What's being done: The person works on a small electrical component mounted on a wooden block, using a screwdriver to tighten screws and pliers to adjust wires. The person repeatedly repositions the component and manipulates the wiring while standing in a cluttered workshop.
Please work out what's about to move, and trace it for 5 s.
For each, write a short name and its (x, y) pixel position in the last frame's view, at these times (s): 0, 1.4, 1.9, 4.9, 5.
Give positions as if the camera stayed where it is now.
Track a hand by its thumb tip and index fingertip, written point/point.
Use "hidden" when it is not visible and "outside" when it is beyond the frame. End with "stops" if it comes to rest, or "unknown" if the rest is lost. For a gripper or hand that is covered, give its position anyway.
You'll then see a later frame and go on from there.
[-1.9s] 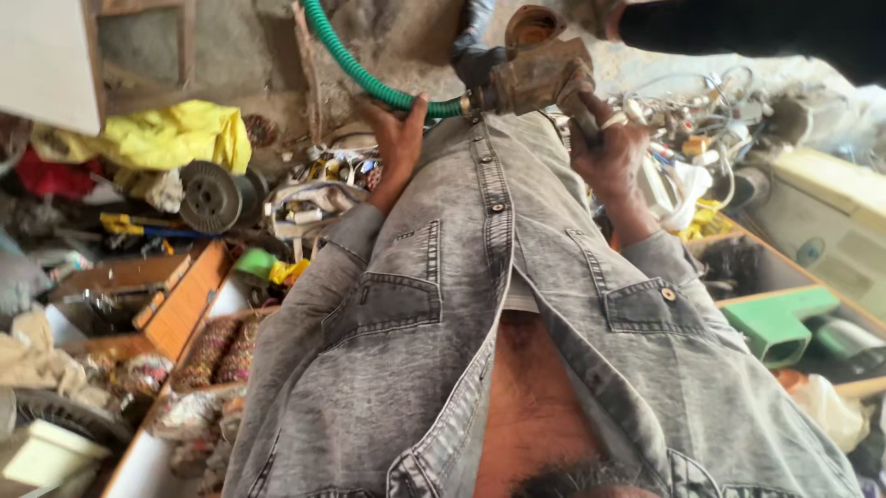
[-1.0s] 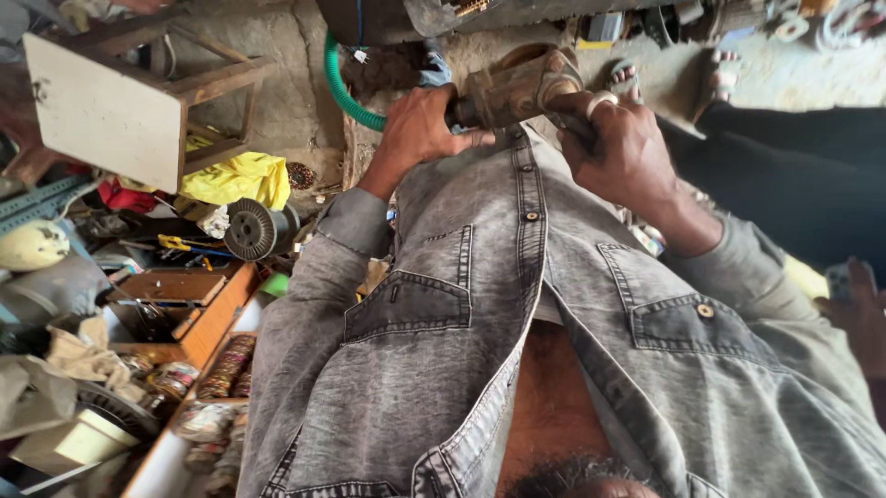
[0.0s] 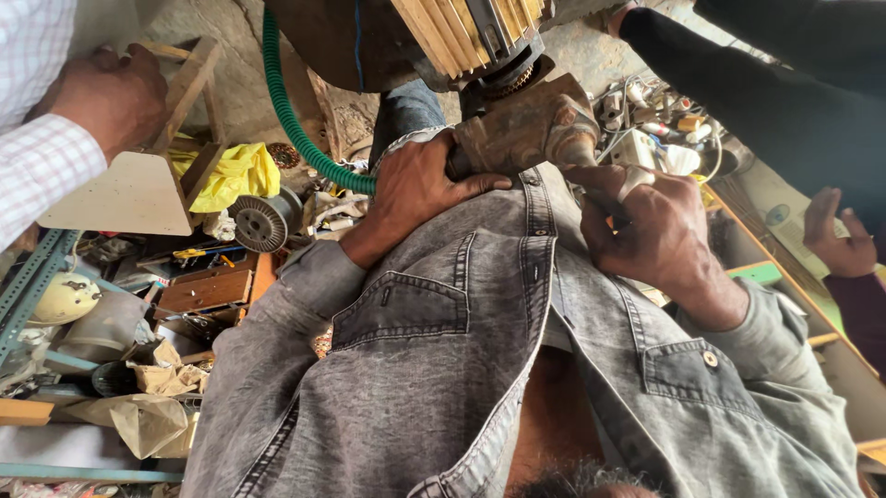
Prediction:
rusty pump head with bent pipe and green hose: (526, 131) (493, 138) (449, 137) (482, 126) (466, 126)
left hand: (504, 192)/(458, 150) (487, 203)/(422, 176) (463, 195)/(393, 183) (486, 182)/(415, 174) (473, 180)/(407, 166)
right hand: (592, 199)/(575, 176) (529, 60)/(504, 47) (508, 43)/(485, 29) unknown

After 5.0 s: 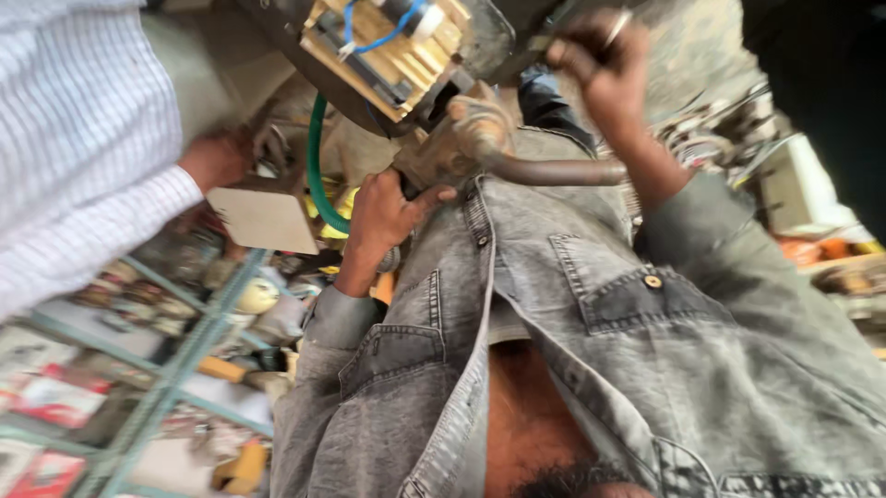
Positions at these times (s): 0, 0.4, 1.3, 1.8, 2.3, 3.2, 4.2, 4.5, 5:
rusty pump head with bent pipe and green hose: (454, 147) (421, 132) (414, 156) (419, 157) (432, 151) (416, 161) (402, 176) (411, 173) (421, 176)
small metal bolt: (537, 44) (484, 101) (484, 102) hidden hidden hidden hidden hidden hidden
left hand: (455, 195)/(412, 188) (419, 186)/(389, 177) (415, 197)/(396, 188) (417, 191)/(403, 183) (422, 192)/(405, 187) (405, 213)/(363, 210) (370, 216)/(370, 189) (384, 208)/(367, 191) (390, 209)/(368, 191)
right hand: (551, 35)/(559, 25) (494, 107)/(496, 106) (483, 115)/(495, 111) (470, 113)/(478, 106) (474, 104)/(470, 127) (463, 123)/(456, 132) outside unknown

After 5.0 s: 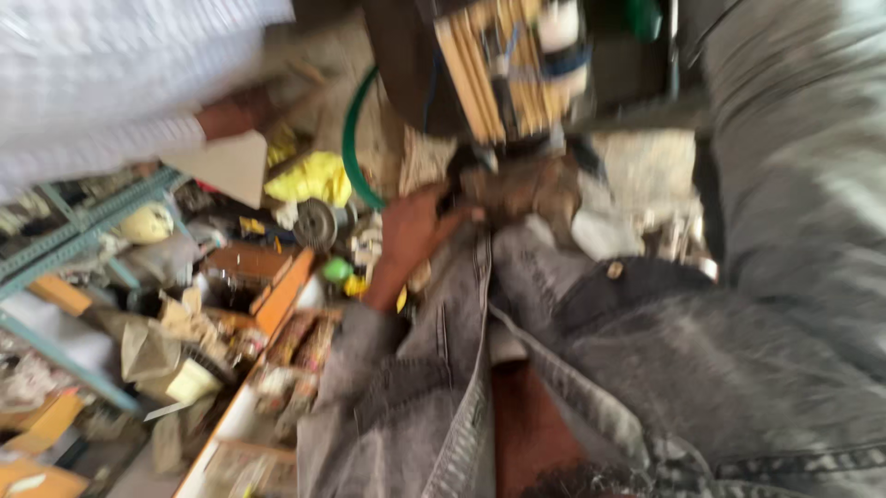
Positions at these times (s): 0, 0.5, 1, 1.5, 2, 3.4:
rusty pump head with bent pipe and green hose: (519, 191) (501, 259) (500, 193) (483, 174) (496, 192) (500, 232)
left hand: (481, 209)/(449, 180) (478, 209)/(472, 171) (462, 176)/(453, 158) (447, 165)/(437, 149) (459, 174)/(451, 141) (498, 205)/(485, 166)

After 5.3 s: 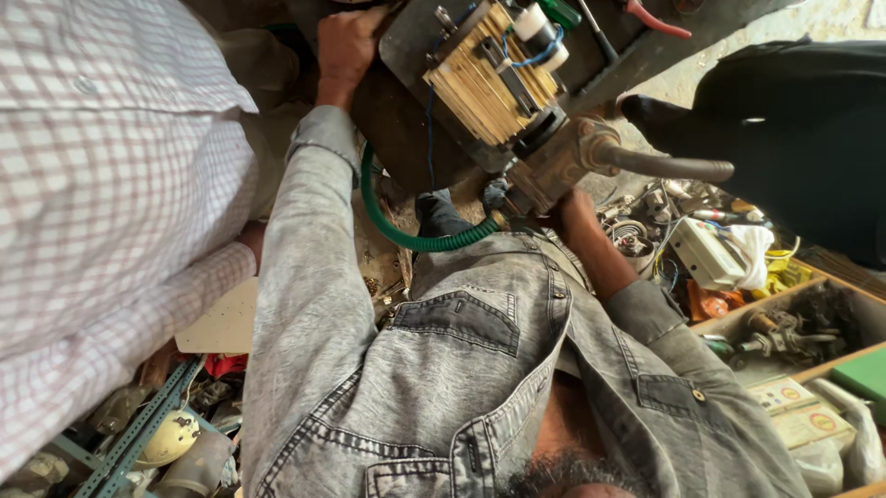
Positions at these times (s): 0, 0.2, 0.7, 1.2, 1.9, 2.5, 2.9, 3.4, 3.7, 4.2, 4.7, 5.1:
rusty pump head with bent pipe and green hose: (561, 163) (552, 171) (552, 171) (503, 156) (507, 135) (504, 135) (516, 144) (528, 148) (545, 143) (562, 163) (609, 210) (609, 210)
long T-handle socket wrench: (595, 28) (595, 28) (595, 28) (595, 28) (595, 28) (595, 28) (595, 28) (595, 28) (595, 28) (595, 28) (598, 139) (600, 208)
left hand: (393, 7)/outside (366, 72)/(357, 62) (543, 230)/(530, 222) (477, 189)/(433, 153) (492, 177)/(450, 139) (488, 172)/(450, 141) (498, 184)/(456, 148) (519, 189)/(475, 151) (536, 192)/(494, 155) (563, 208)/(522, 172) (595, 233)/(589, 224) (566, 148)/(578, 130)
right hand: (547, 185)/(540, 184) (573, 188)/(565, 188) (533, 177)/(525, 169) (514, 141)/(513, 134) (516, 130)/(527, 110) (528, 106)/(508, 119) (532, 118)/(518, 133) (534, 119)/(528, 141) (544, 123)/(533, 138) (571, 124)/(550, 122) unknown

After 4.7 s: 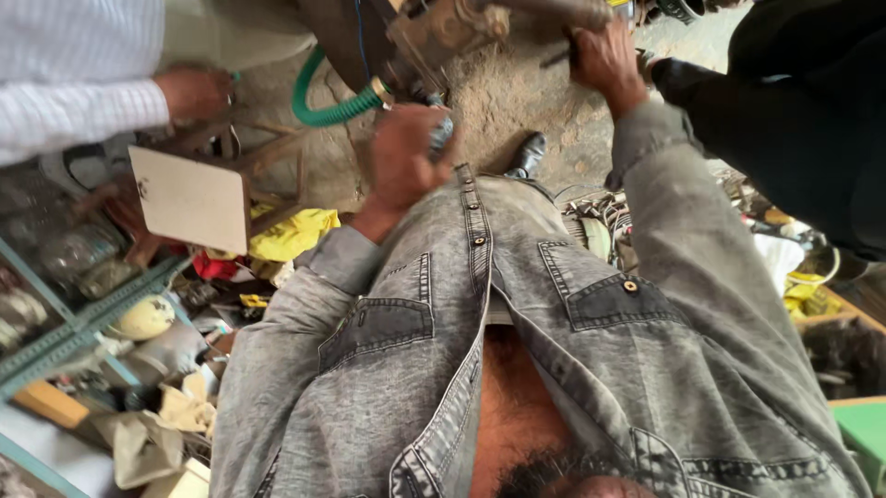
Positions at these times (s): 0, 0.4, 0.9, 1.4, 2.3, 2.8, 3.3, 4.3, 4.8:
long T-handle socket wrench: (538, 49) (533, 149) (539, 149) (537, 150) (526, 148) (529, 150) (536, 153) (548, 135) (550, 177)
left hand: (460, 123)/(442, 104) (486, 48)/(503, 29) (473, 20)/(485, 14) (513, 82)/(520, 86) (503, 66)/(504, 76) (504, 65)/(503, 74) (507, 63)/(506, 74) (499, 44)/(491, 44) (506, 32)/(502, 24)

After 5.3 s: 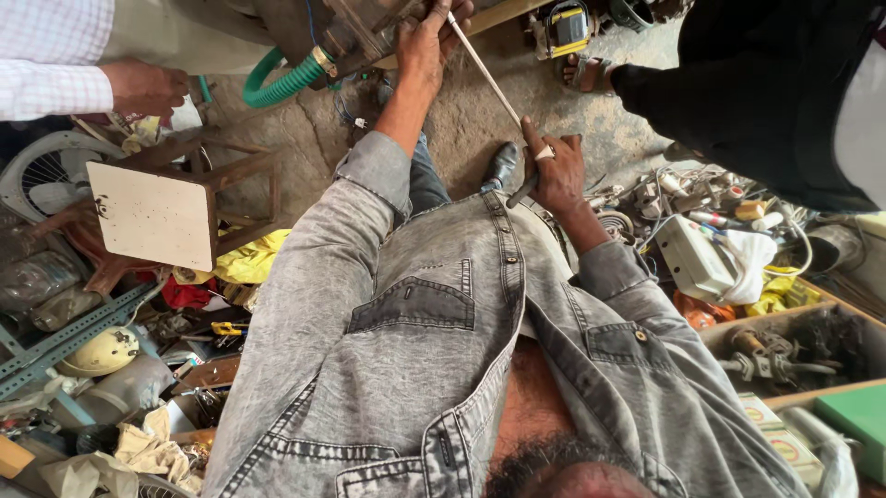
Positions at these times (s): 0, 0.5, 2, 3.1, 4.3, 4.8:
long T-handle socket wrench: (489, 76) (491, 81) (490, 102) (483, 70) (501, 90) (472, 116)
right hand: (526, 151)/(527, 116) (525, 153)/(527, 123) (524, 175)/(548, 152) (550, 156)/(554, 131) (510, 137)/(515, 96) (515, 177)/(515, 155)

